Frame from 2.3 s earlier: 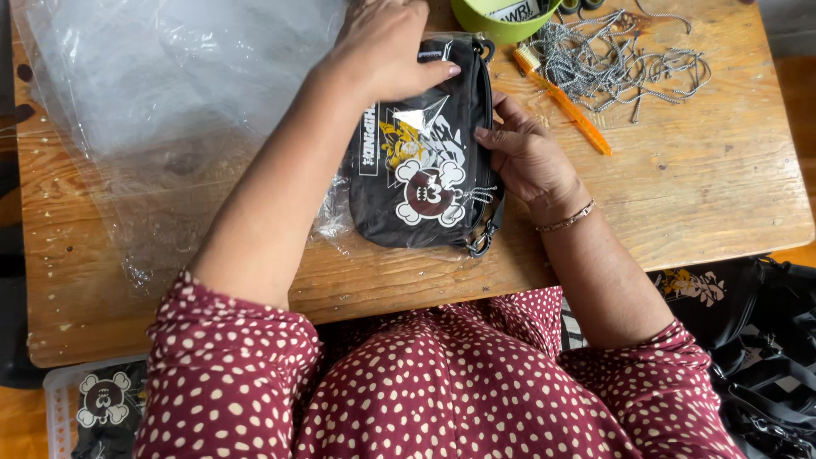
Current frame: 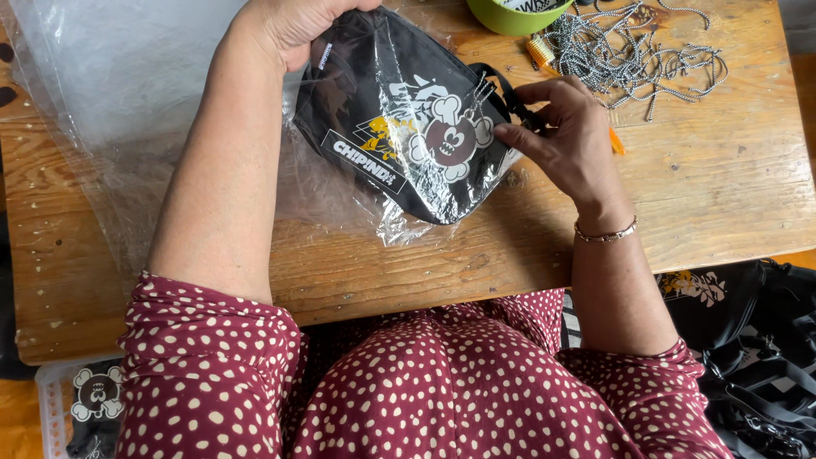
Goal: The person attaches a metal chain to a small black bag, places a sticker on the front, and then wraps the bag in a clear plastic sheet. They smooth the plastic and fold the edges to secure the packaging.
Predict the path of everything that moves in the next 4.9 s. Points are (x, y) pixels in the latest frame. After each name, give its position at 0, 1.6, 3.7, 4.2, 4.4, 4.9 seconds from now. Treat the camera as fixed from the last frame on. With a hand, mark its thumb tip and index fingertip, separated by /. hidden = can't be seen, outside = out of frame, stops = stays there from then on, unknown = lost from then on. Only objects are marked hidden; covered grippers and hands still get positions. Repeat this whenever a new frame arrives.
black printed pouch with skull charm: (402, 117) (398, 117) (475, 115) (440, 125) (439, 130) (448, 137)
clear plastic packaging bag: (380, 134) (376, 133) (452, 148) (427, 166) (424, 168) (412, 176)
black and white CHIPINDA sticker: (365, 162) (350, 159) (374, 247) (341, 187) (341, 179) (336, 151)
right hand: (499, 127)/(516, 95) (507, 139)/(516, 134) outside (567, 73)/(566, 53) (511, 96)/(525, 73) (509, 114)/(515, 101)

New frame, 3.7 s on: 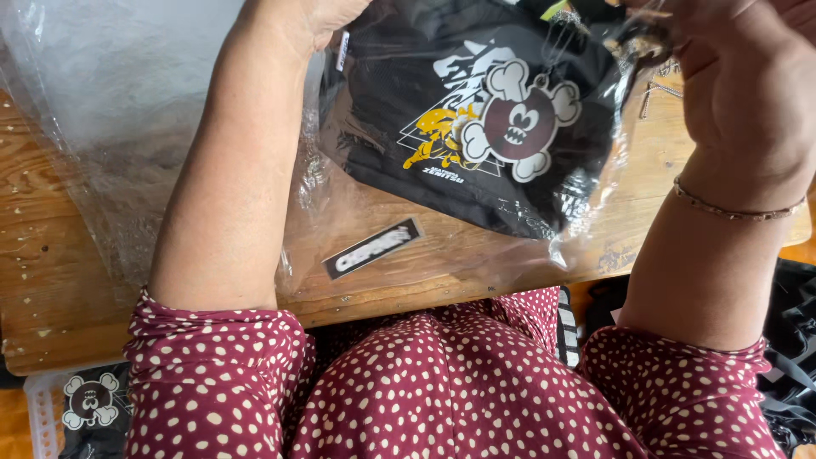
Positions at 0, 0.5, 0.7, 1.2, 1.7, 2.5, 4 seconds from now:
black printed pouch with skull charm: (472, 112) (436, 123) (435, 128) (444, 135) (447, 156) (438, 158) (431, 157)
clear plastic packaging bag: (449, 147) (423, 165) (420, 166) (408, 175) (384, 186) (388, 168) (397, 155)
black and white CHIPINDA sticker: (371, 249) (336, 188) (337, 180) (331, 152) (325, 122) (338, 108) hidden
right hand: outside (564, 69)/(563, 49) (508, 93)/(521, 69) (505, 111)/(512, 98) (535, 154)/(494, 163) (473, 162)/(481, 168) (436, 141)/(420, 118)

